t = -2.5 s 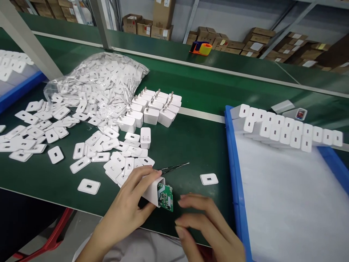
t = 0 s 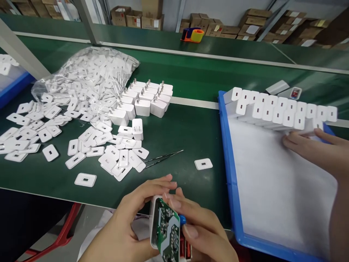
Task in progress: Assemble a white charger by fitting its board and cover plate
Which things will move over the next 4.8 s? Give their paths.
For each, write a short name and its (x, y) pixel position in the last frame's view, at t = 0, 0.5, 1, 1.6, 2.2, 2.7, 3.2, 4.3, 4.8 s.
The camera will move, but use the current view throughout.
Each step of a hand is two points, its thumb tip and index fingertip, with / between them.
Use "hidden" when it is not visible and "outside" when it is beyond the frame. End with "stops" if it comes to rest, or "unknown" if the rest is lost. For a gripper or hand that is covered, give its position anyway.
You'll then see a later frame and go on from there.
white charger housing: (154, 222) (158, 228) (164, 226) (169, 200) (196, 194) outside hidden (156, 180) (175, 194)
green circuit board: hidden hidden (168, 233) (169, 198) (199, 194) outside hidden (156, 180) (179, 192)
white slotted cover plate: (203, 164) (203, 164) (203, 164) (203, 164) (203, 164) (203, 164) (203, 164) (194, 170) (183, 180)
left hand: (171, 229)/(170, 193) (176, 241)/(171, 196) (179, 239)/(174, 195) (169, 206)/(173, 178) (186, 191)/(200, 174) (241, 237)/(248, 226) unknown

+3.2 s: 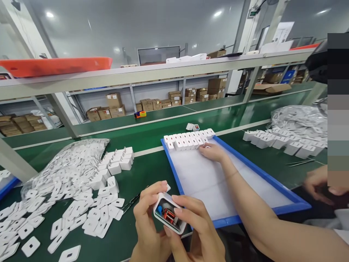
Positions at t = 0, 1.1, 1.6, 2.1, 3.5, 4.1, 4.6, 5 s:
white charger housing: (170, 213) (123, 203) (138, 209) (138, 212) (142, 202) (144, 202) (141, 204) (140, 202)
green circuit board: (169, 215) (123, 202) (140, 206) hidden hidden hidden hidden hidden
white slotted cover plate: (167, 188) (162, 196) (161, 213) (161, 232) (162, 241) (165, 236) (159, 237) (161, 245)
left hand: (176, 208)/(159, 197) (126, 198)/(119, 188) (147, 213)/(143, 205) (145, 216)/(139, 200) (140, 197)/(149, 195) (141, 198)/(150, 198) (139, 198)/(146, 199) (140, 204)/(146, 195)
right hand: (172, 221)/(172, 214) (159, 164)/(163, 152) (148, 192)/(141, 190) (138, 221)/(135, 212) (147, 209)/(145, 191) (150, 207)/(146, 195) (141, 200)/(140, 195) (160, 168)/(158, 170)

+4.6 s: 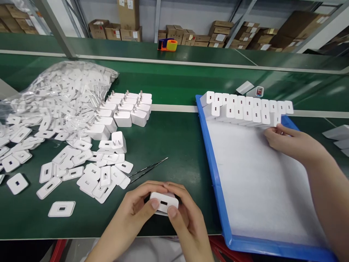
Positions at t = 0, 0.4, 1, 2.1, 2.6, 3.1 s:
white charger housing: (164, 203) (163, 202) (160, 202) (164, 193) (149, 184) (154, 197)
green circuit board: hidden hidden hidden (164, 198) (147, 184) (154, 198)
white slotted cover plate: (164, 203) (165, 212) (161, 213) hidden hidden (175, 209)
left hand: (163, 195)/(170, 193) (163, 204)/(172, 188) (160, 199)/(164, 196) (160, 190)/(167, 178) (138, 177)/(151, 175) (144, 189)/(159, 187)
right hand: (167, 200)/(163, 187) (215, 161)/(203, 157) (166, 202)/(159, 196) (172, 196)/(166, 175) (147, 259)/(139, 237) (176, 200)/(172, 195)

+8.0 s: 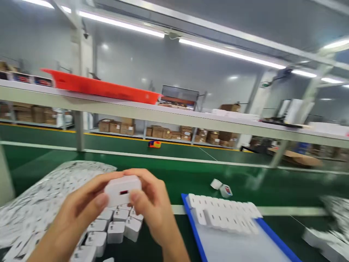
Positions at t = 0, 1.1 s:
white charger housing: (122, 188) (125, 160)
left hand: (111, 191)/(122, 180) (125, 186)/(123, 166)
right hand: (128, 191)/(121, 180) (130, 170)/(130, 150)

